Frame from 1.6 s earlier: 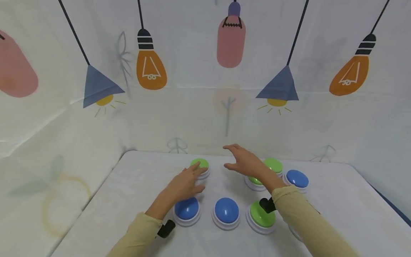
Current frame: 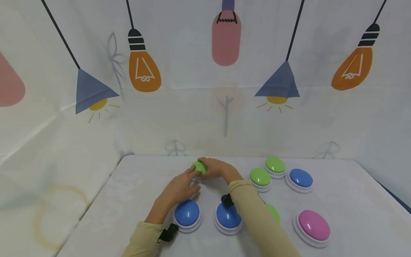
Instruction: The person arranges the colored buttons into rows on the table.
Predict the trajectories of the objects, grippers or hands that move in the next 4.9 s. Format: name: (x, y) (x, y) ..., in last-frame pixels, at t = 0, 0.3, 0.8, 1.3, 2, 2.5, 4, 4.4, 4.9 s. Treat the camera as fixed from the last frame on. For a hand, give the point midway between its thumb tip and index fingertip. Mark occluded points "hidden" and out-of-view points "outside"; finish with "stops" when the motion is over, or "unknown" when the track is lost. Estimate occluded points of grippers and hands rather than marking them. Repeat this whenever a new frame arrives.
green button with white base: (199, 169) (199, 169) (199, 169) (203, 168) (205, 167) (207, 171) (181, 234) (177, 252) (179, 255)
left hand: (201, 181) (201, 181) (201, 180) (200, 178) (199, 176) (204, 180) (181, 245) outside outside
right hand: (200, 171) (199, 171) (199, 170) (201, 169) (203, 167) (205, 171) (179, 232) (175, 250) outside

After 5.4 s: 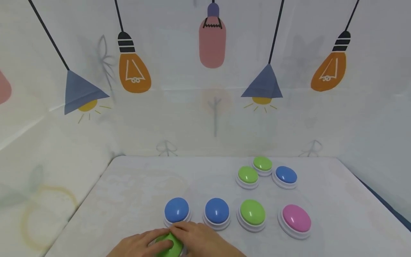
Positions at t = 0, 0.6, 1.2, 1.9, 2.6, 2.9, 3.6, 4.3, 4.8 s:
green button with white base: (248, 176) (248, 176) (248, 176) (248, 176) (249, 175) (249, 175) (250, 176) (245, 170) (230, 177)
left hand: outside (190, 222) (222, 187) (247, 167) (246, 176) (246, 177) (246, 176) (238, 171) (224, 181)
right hand: (168, 251) (192, 206) (229, 171) (256, 168) (251, 174) (250, 175) (249, 175) (244, 170) (231, 179)

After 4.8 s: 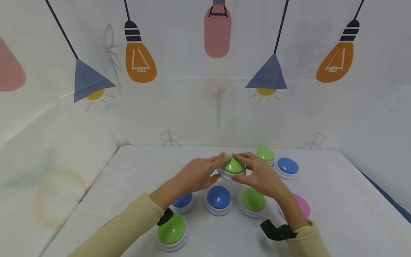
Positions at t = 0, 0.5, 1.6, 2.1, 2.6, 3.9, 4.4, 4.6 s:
green button with white base: (232, 166) (223, 187) (218, 227) (220, 229) (219, 234) stops
left hand: (227, 170) (216, 192) (212, 233) (216, 234) (215, 239) (221, 231) (241, 215) (248, 208)
right hand: (234, 168) (223, 189) (215, 232) (218, 234) (217, 240) (228, 221) (243, 202) (249, 195)

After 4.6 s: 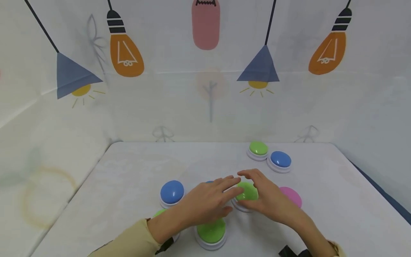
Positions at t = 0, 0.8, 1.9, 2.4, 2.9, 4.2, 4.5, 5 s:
blue button with white base: (279, 161) (279, 161) (279, 161) (279, 159) (279, 160) (284, 159) (287, 156) (290, 152)
left hand: (239, 205) (271, 182) (278, 165) (279, 170) (282, 170) (288, 171) (288, 168) (290, 162)
right hand: (240, 191) (272, 165) (285, 161) (283, 164) (283, 164) (290, 160) (293, 157) (298, 151)

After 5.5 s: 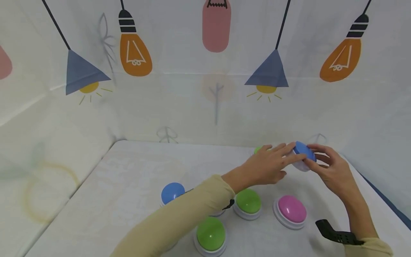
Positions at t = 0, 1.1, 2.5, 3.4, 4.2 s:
blue button with white base: (302, 155) (261, 179) (252, 230) (251, 237) (252, 237)
left hand: (299, 167) (255, 185) (251, 254) outside outside
right hand: (310, 155) (265, 177) (253, 235) (249, 248) (256, 245)

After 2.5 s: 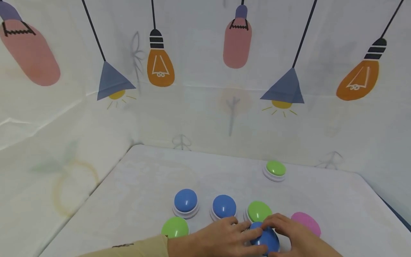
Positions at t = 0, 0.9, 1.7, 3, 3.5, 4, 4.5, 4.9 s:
left hand: outside outside outside (265, 214) (267, 194) (269, 175) (280, 172) (279, 173)
right hand: (266, 245) outside (268, 256) (285, 202) (289, 189) (284, 177) (284, 172) (284, 171)

